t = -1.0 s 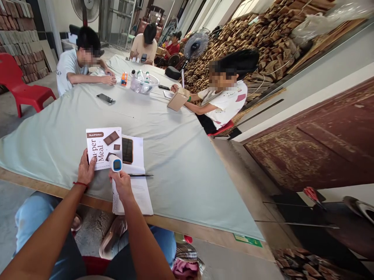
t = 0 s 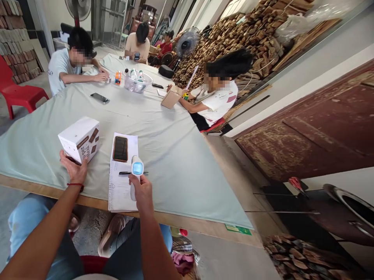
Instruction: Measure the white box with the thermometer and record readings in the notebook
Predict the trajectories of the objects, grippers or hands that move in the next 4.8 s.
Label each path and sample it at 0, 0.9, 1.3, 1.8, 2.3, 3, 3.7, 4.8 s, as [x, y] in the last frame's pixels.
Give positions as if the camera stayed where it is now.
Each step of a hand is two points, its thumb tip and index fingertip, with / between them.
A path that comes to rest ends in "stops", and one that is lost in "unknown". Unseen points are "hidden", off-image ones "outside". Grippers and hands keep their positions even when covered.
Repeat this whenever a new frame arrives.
white and blue infrared thermometer: [137, 169] [164, 175] stops
black pen: [129, 173] [132, 172] [143, 169] [142, 170] [135, 170] [132, 173] stops
left hand: [88, 157]/[61, 147] [107, 173]/[114, 172] [109, 172]/[114, 170] [108, 175]/[114, 172] stops
right hand: [130, 174]/[130, 180] [139, 173]/[135, 171] [128, 165]/[127, 165] [125, 169]/[125, 170] [121, 171]/[120, 173] stops

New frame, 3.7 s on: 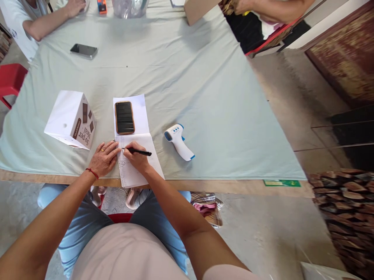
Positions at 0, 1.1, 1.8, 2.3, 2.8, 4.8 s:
white Super Meal box: [71, 120] [71, 120] [71, 120] [71, 120] [71, 120] [90, 131]
white and blue infrared thermometer: [178, 142] [178, 142] [178, 142] [178, 142] [178, 142] [108, 149]
black pen: [137, 151] [137, 151] [138, 150] [139, 151] [140, 151] [153, 157]
left hand: [115, 157]/[121, 150] [115, 157]/[122, 150] [115, 157]/[122, 150] [115, 157]/[122, 150] [115, 157]/[121, 150] [77, 149]/[76, 138]
right hand: [126, 149]/[126, 151] [127, 149]/[127, 151] [128, 148]/[128, 150] [128, 148]/[128, 151] [129, 148]/[129, 150] [108, 158]/[110, 165]

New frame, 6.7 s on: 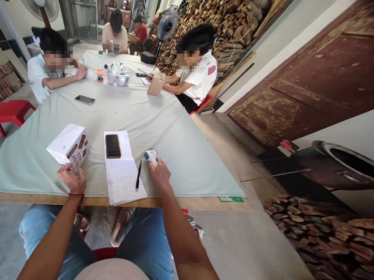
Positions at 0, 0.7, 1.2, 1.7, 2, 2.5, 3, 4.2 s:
black pen: [138, 175] [130, 172] [128, 171] [126, 172] [125, 172] [126, 172] stops
left hand: [81, 169]/[71, 164] [104, 179]/[111, 174] [107, 181]/[112, 176] stops
right hand: [150, 162]/[154, 159] [134, 168]/[130, 162] [117, 170]/[116, 170] stops

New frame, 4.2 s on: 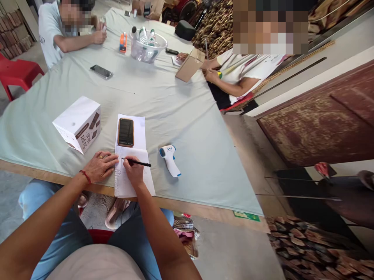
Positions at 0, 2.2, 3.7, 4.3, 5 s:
white Super Meal box: [78, 124] [84, 131] [79, 129] [74, 125] [77, 128]
white and blue infrared thermometer: [169, 159] [154, 149] [120, 153] [163, 154] [165, 161]
black pen: [137, 162] [146, 167] [146, 167] [146, 167] [150, 163]
left hand: [112, 169]/[119, 163] [80, 147]/[66, 137] [90, 147]/[61, 137] [95, 153]/[88, 142] [111, 166]/[118, 163]
right hand: [126, 159]/[124, 159] [144, 158]/[143, 160] [119, 162]/[117, 157] [161, 159]/[167, 155] [138, 157]/[137, 157]

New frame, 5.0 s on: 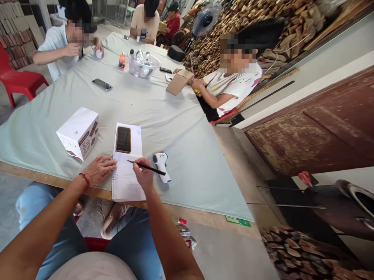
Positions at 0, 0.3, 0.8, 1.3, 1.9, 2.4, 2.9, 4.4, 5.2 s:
white Super Meal box: [79, 134] [79, 134] [79, 134] [79, 134] [79, 134] [79, 134] [79, 134] [80, 132] [92, 139]
white and blue infrared thermometer: [161, 166] [161, 166] [161, 166] [161, 166] [161, 166] [161, 166] [161, 166] [159, 160] [105, 158]
black pen: [147, 167] [134, 167] [131, 168] [131, 168] [131, 167] [133, 168] [132, 167] [135, 171] [135, 171]
left hand: [110, 171]/[117, 169] [111, 173]/[117, 169] [112, 173]/[118, 169] [112, 173]/[118, 169] [112, 173]/[118, 169] [112, 173]/[118, 169] [112, 173]/[118, 169] [90, 150]/[62, 141] [88, 151]/[83, 144]
right hand: [135, 163]/[135, 163] [123, 166]/[122, 166] [122, 166]/[121, 167] [122, 166]/[122, 168] [122, 166]/[122, 168] [124, 166]/[123, 168] [124, 166]/[124, 168] [154, 167]/[155, 158] [103, 166]/[105, 170]

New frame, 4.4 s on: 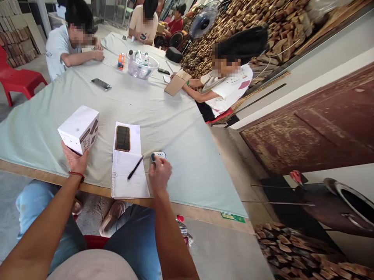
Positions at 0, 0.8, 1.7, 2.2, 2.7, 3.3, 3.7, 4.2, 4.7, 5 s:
white Super Meal box: [80, 130] [92, 137] [92, 137] [90, 136] [86, 134] [80, 131] stops
white and blue infrared thermometer: [158, 158] [106, 155] [108, 154] [115, 158] [144, 161] [161, 161] [161, 168] stops
black pen: [136, 167] [136, 167] [136, 167] [136, 167] [136, 167] [136, 167] [131, 161] [132, 165] [128, 164] [128, 164]
left hand: [90, 148]/[62, 139] [88, 149]/[83, 142] [89, 149]/[83, 142] [92, 151]/[78, 144] unknown
right hand: [152, 165]/[154, 157] [103, 163]/[105, 167] [105, 161]/[103, 163] [111, 166]/[113, 172] [136, 168]/[135, 169] [152, 165]/[151, 160] [140, 161]/[136, 161] [122, 165]/[122, 166] stops

